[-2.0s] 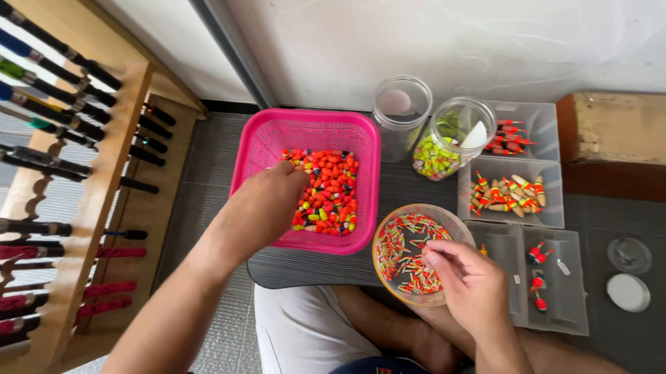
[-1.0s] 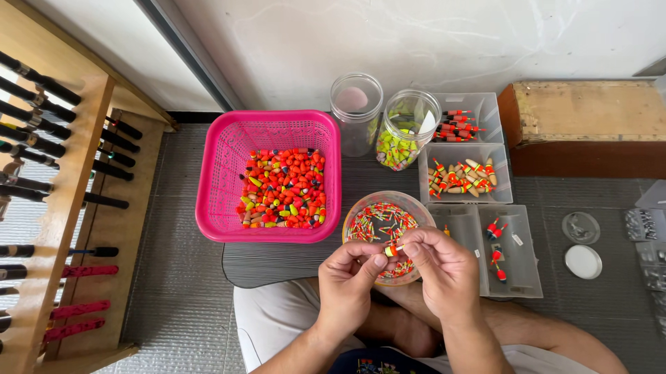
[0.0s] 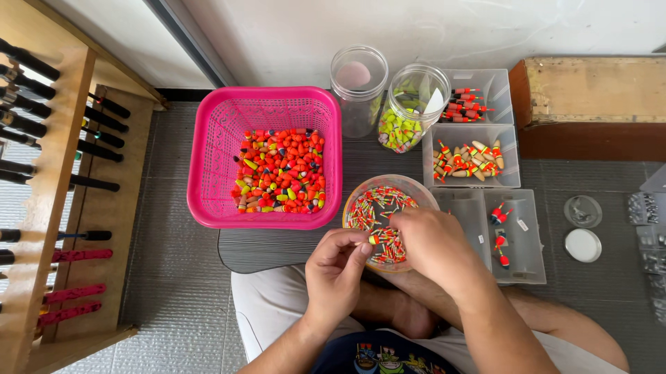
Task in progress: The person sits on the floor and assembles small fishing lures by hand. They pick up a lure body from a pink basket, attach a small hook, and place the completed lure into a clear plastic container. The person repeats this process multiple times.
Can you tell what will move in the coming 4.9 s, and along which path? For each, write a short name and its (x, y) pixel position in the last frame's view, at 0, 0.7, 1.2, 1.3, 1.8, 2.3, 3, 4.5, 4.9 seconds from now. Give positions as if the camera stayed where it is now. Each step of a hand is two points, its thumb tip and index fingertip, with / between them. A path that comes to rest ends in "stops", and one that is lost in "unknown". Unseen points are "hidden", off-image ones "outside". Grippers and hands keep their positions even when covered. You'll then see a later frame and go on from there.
wooden float with orange and yellow bands: (371, 240) (369, 235) (382, 242) (384, 243) (375, 231) (373, 229) (379, 234) (395, 240) (394, 238)
left hand: (367, 244)/(367, 238) (362, 239)/(362, 230) (378, 246)/(374, 235) (379, 248)/(375, 236) (365, 233)/(366, 226) (365, 233)/(364, 223) (371, 236)/(370, 226) (389, 245)/(386, 240) (386, 243)/(390, 242)
right hand: (405, 237)/(403, 237) (399, 225)/(393, 222) (394, 245)/(395, 246) (397, 244)/(401, 249) (401, 220)/(396, 214) (377, 236)/(381, 239) (399, 228)/(390, 226) (415, 236)/(408, 239) (405, 231)/(400, 246)

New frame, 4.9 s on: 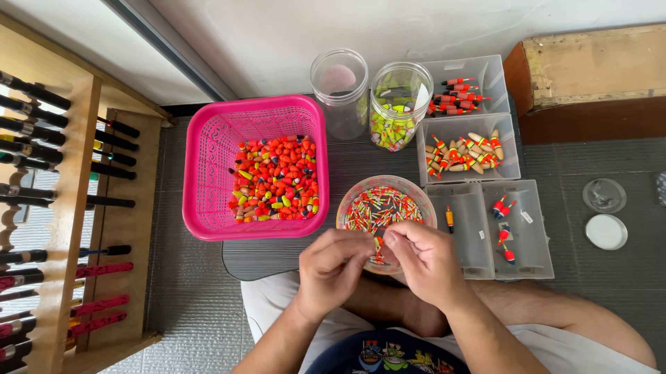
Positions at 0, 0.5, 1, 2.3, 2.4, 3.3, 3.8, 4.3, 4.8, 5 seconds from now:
wooden float with orange and yellow bands: (378, 242) (375, 242) (377, 243) (450, 200) (429, 208) (486, 148) hidden hidden hidden hidden
left hand: (369, 248)/(373, 246) (375, 250)/(366, 235) (375, 250)/(370, 239) (231, 265)/(260, 229) (205, 263)/(236, 225) (216, 187)/(231, 177) (230, 182)/(241, 185) (265, 204)/(271, 195) (257, 198)/(264, 201) (259, 198)/(271, 193)
right hand: (389, 234)/(387, 249) (394, 241)/(388, 238) (397, 243)/(389, 246) (464, 192)/(455, 192) (437, 207)/(434, 205) (466, 141)/(488, 136) (375, 254)/(367, 233) (372, 247)/(370, 244) (373, 236)/(374, 227) (367, 254)/(369, 241)

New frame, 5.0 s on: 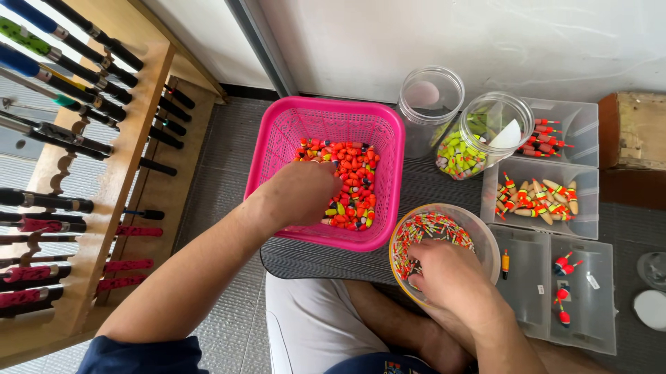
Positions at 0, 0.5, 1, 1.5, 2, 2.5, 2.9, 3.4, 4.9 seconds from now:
yellow float with white tip: hidden hidden (434, 284) (442, 269) (433, 261) (440, 269) (447, 287) (441, 272) (415, 267)
left hand: (316, 199)/(327, 195) (327, 194)/(324, 194) (433, 291)/(438, 278) (440, 277)/(453, 263) (429, 263)/(430, 254) (435, 272)/(435, 262) (443, 292)/(443, 281) (437, 278)/(435, 272) (409, 268)/(406, 284)
right hand: (413, 279)/(418, 266) (421, 250)/(429, 265) (449, 251)/(454, 240) (450, 262)/(454, 256) (469, 275)/(467, 262) (462, 283)/(458, 275) (466, 295)/(459, 297) (459, 279)/(455, 274) (449, 264)/(449, 260)

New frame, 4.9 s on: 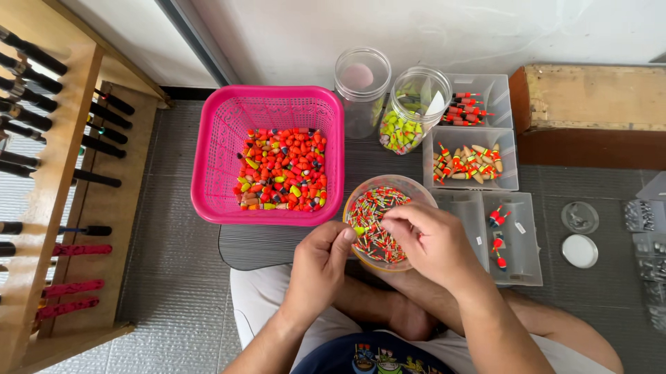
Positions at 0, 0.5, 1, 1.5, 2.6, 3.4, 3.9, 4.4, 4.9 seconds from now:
yellow float with white tip: (358, 231) (367, 250) (372, 260) (387, 294) (429, 278) (414, 218) (450, 93) hidden hidden
left hand: (352, 231)/(352, 248) (368, 256)/(373, 259) (361, 259)/(361, 288) (387, 303)/(382, 293) (350, 346)/(369, 316) (317, 257)/(362, 196) (292, 268)/(286, 222) (272, 167)/(281, 162) (296, 163)/(296, 163)
right hand: (387, 222)/(387, 219) (374, 249)/(382, 274) (384, 256)/(381, 260) (452, 280)/(394, 257) (499, 267)/(437, 244) (477, 202)/(415, 176) (541, 82)/(479, 40) (377, 249)/(377, 218) (383, 234)/(382, 233)

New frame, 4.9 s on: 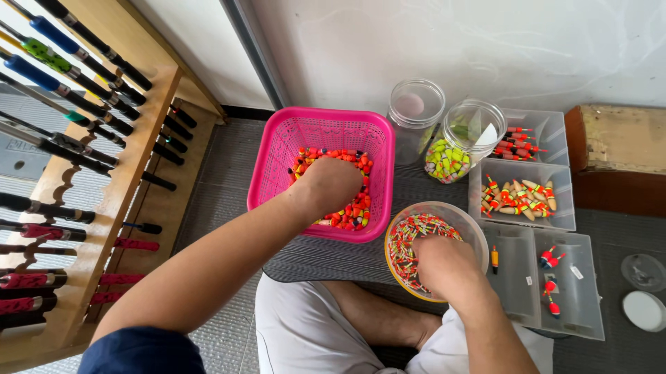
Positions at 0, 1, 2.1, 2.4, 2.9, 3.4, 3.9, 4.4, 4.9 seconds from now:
yellow float with white tip: hidden (442, 253) (436, 255) (438, 256) (445, 268) (455, 273) (450, 257) (464, 249) (462, 245)
thin striped float peg: hidden (462, 239) (450, 258) (452, 259) (456, 259) (459, 258) (463, 257) (479, 252) (475, 241)
left hand: (344, 186)/(344, 186) (429, 253)/(432, 247) (421, 254)/(421, 248) (422, 255)/(422, 250) (435, 271)/(434, 266) (445, 275)/(445, 274) (439, 260)/(438, 254) (454, 253)/(454, 241) (423, 275)/(415, 219)
right hand: (426, 265)/(424, 264) (474, 240)/(470, 238) (456, 259)/(451, 258) (459, 261)/(454, 261) (462, 271)/(456, 270) (479, 272)/(468, 283) (486, 256)/(463, 262) (495, 257)/(477, 260) (524, 245)/(472, 224)

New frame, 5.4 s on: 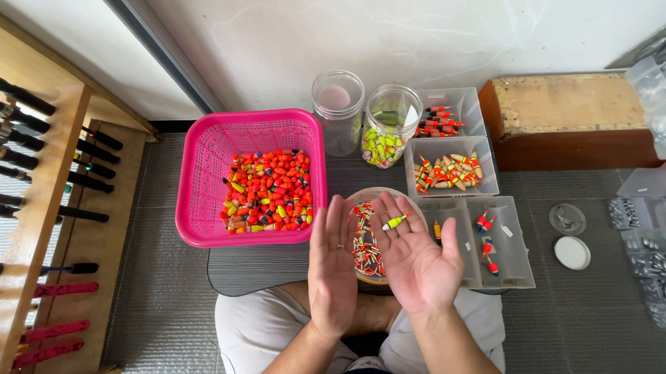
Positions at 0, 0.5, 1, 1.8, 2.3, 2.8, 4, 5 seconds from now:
thin striped float peg: hidden hidden hidden hidden hidden hidden (385, 235) (408, 211)
left hand: (323, 285)/(321, 210) (264, 253)/(246, 212) (230, 190)/(237, 172) (224, 184)/(231, 190) (239, 215)/(231, 206) (277, 216)/(284, 193) (358, 245)/(356, 239) (352, 236)/(348, 231)
right hand: (451, 215)/(399, 199) (490, 110)/(448, 88) (381, 249)/(375, 235) (368, 264)/(366, 245) (357, 263)/(357, 243) (368, 234)/(370, 235) (397, 234)/(391, 229) (419, 209)/(416, 205)

